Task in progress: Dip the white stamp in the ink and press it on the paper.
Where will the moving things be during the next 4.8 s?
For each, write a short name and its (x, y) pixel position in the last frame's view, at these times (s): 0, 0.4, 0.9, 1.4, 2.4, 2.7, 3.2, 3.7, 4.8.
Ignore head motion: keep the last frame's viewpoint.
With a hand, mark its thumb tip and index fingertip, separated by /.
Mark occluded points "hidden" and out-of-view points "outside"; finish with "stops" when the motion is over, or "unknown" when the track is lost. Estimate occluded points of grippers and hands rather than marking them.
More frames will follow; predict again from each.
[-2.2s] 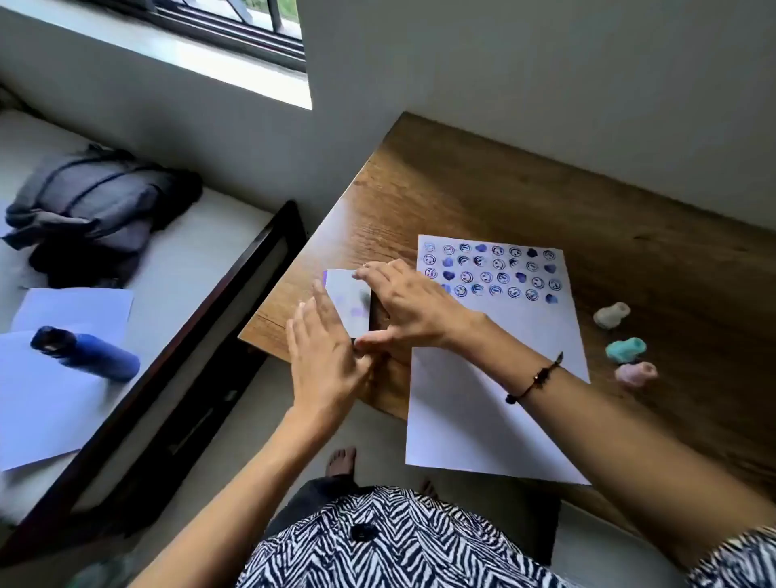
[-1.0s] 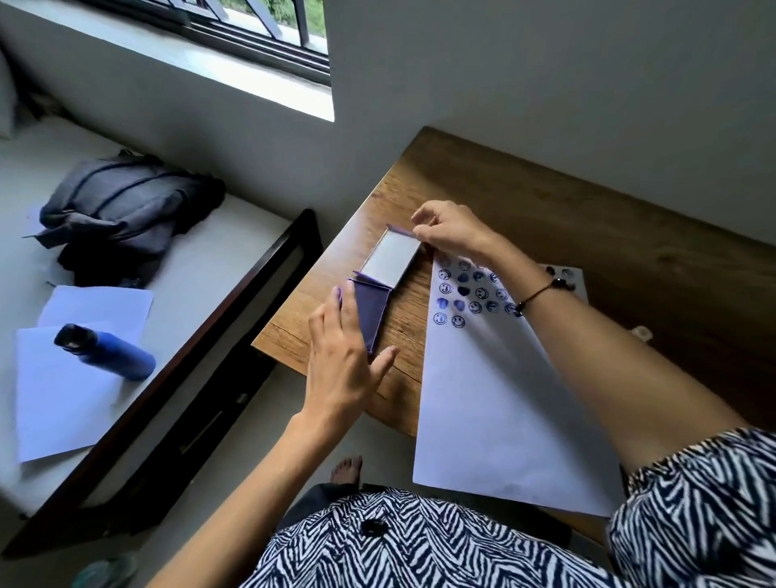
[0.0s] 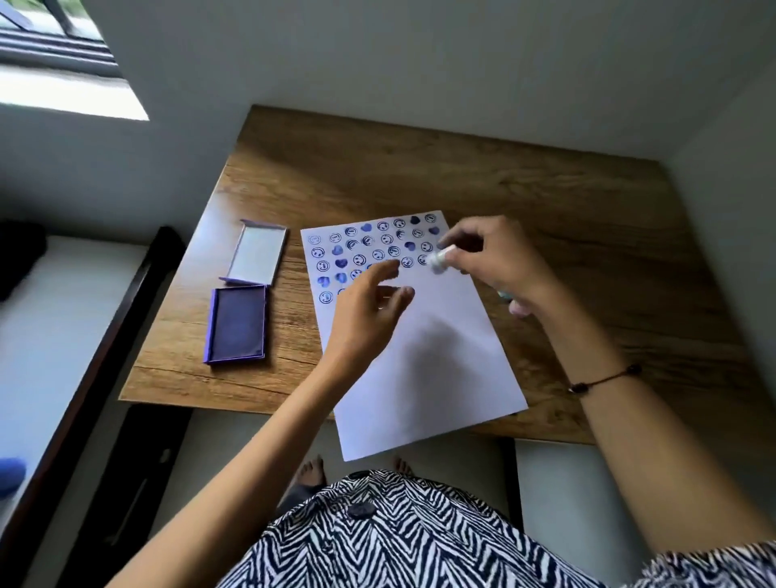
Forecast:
white stamp: (444, 257) (279, 302) (211, 287) hidden hidden hidden (390, 271) (354, 293) (350, 206)
white stamp cap: (434, 262) (282, 303) (204, 340) (184, 349) (357, 327) (356, 327) (358, 324) (340, 292) (349, 215)
left hand: (408, 286)/(398, 259) (283, 300)/(287, 292) (204, 339)/(208, 339) (181, 348)/(184, 348) (349, 321)/(341, 315) (348, 323)/(341, 320) (347, 324)/(342, 322) (331, 295)/(344, 288) (313, 244)/(326, 232)
right hand: (438, 255)/(438, 247) (292, 288)/(287, 293) (233, 272)/(210, 271) (229, 311)/(225, 315) (368, 280)/(361, 270) (367, 276)/(356, 270) (393, 266)/(389, 258) (348, 289)/(346, 281) (363, 196)/(361, 172)

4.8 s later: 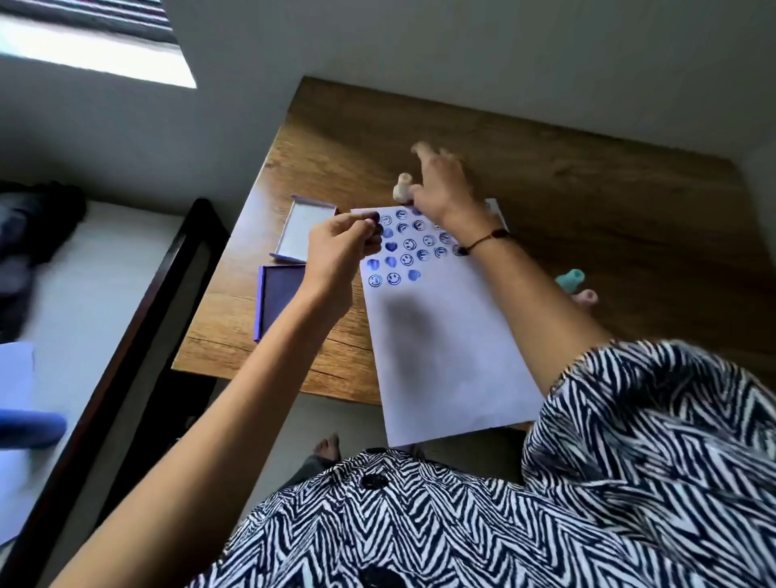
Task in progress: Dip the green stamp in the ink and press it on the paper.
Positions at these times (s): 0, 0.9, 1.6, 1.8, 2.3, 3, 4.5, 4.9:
green stamp: (570, 281) (434, 262) (283, 269) (282, 277) (277, 298) (432, 258) (435, 258) (463, 291)
green stamp cap: (563, 285) (424, 267) (228, 319) (231, 326) (239, 335) (427, 308) (424, 313) (418, 292)
left hand: (368, 225)/(381, 214) (418, 265)/(426, 259) (224, 318)/(236, 322) (230, 324)/(241, 328) (239, 334)/(250, 335) (425, 305)/(408, 297) (424, 313)/(411, 306) (417, 297)/(417, 290)
right hand: (417, 178)/(416, 152) (436, 260)/(431, 248) (292, 260)/(275, 256) (291, 268)/(277, 266) (281, 295)/(270, 293) (429, 262)/(427, 256) (429, 257)/(425, 251) (470, 281)/(457, 275)

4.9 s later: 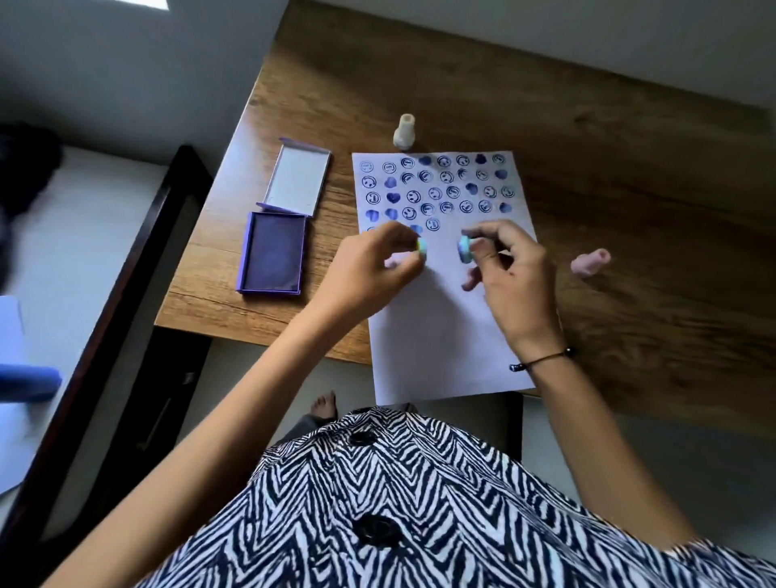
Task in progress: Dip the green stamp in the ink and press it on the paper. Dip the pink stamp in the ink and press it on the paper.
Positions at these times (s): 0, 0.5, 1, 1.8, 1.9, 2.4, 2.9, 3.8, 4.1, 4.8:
green stamp: (469, 249) (443, 248) (436, 185) (439, 130) stops
pink stamp: (590, 262) (590, 262) (590, 262) (590, 262) (590, 262) (539, 249) (321, 210) (303, 218) (298, 220) (454, 218)
green stamp cap: (421, 249) (432, 248) (428, 187) (437, 140) stops
pink stamp cap: (580, 267) (580, 267) (580, 267) (547, 256) (543, 255) (519, 247) (314, 271) (272, 307) (299, 279) hidden
left hand: (419, 253)/(420, 246) (432, 250)/(440, 242) (429, 198)/(425, 189) (477, 224)/(485, 207) (507, 241)/(514, 225) (530, 250)/(529, 248) (308, 264)/(324, 270) (271, 298)/(288, 306) (297, 271)/(311, 275) (441, 268)/(422, 267)
right hand: (478, 237)/(464, 230) (453, 236)/(442, 230) (450, 167)/(443, 170) (554, 196)/(567, 188) (575, 232)/(591, 224) (522, 245)/(526, 234) (326, 203)/(317, 192) (260, 241)/(247, 249) (302, 219)/(292, 211) (459, 210)/(456, 208)

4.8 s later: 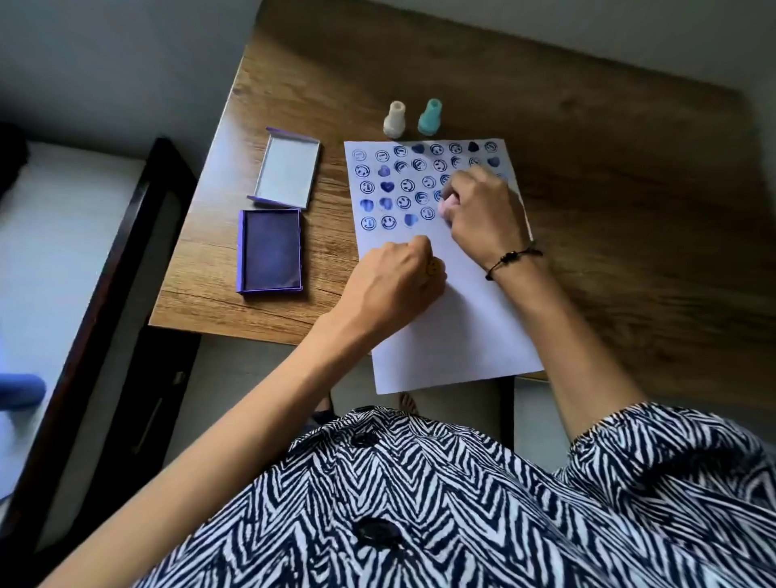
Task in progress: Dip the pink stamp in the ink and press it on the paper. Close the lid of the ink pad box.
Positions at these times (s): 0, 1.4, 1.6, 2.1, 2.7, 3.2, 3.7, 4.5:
white ink pad lid: (286, 170) (286, 170) (286, 170) (286, 170) (286, 170) (294, 148) (303, 123) (294, 237)
pink stamp: (449, 206) (489, 232) (465, 237) (453, 229) (461, 120) stops
pink stamp cap: hidden (433, 248) (434, 238) (436, 229) hidden hidden (463, 128) (463, 128)
left hand: (439, 256)/(420, 256) (440, 247)/(430, 242) (438, 239)/(439, 235) (445, 229)/(431, 238) (438, 161)/(434, 149) (319, 172)/(298, 155) (333, 141)/(276, 109) (206, 254)/(176, 191)
right hand: (454, 198)/(450, 196) (480, 228)/(481, 224) (451, 234)/(458, 225) (439, 222)/(447, 214) (464, 111)/(461, 114) (451, 123)/(455, 88) (344, 93)/(335, 146) (319, 274)/(286, 214)

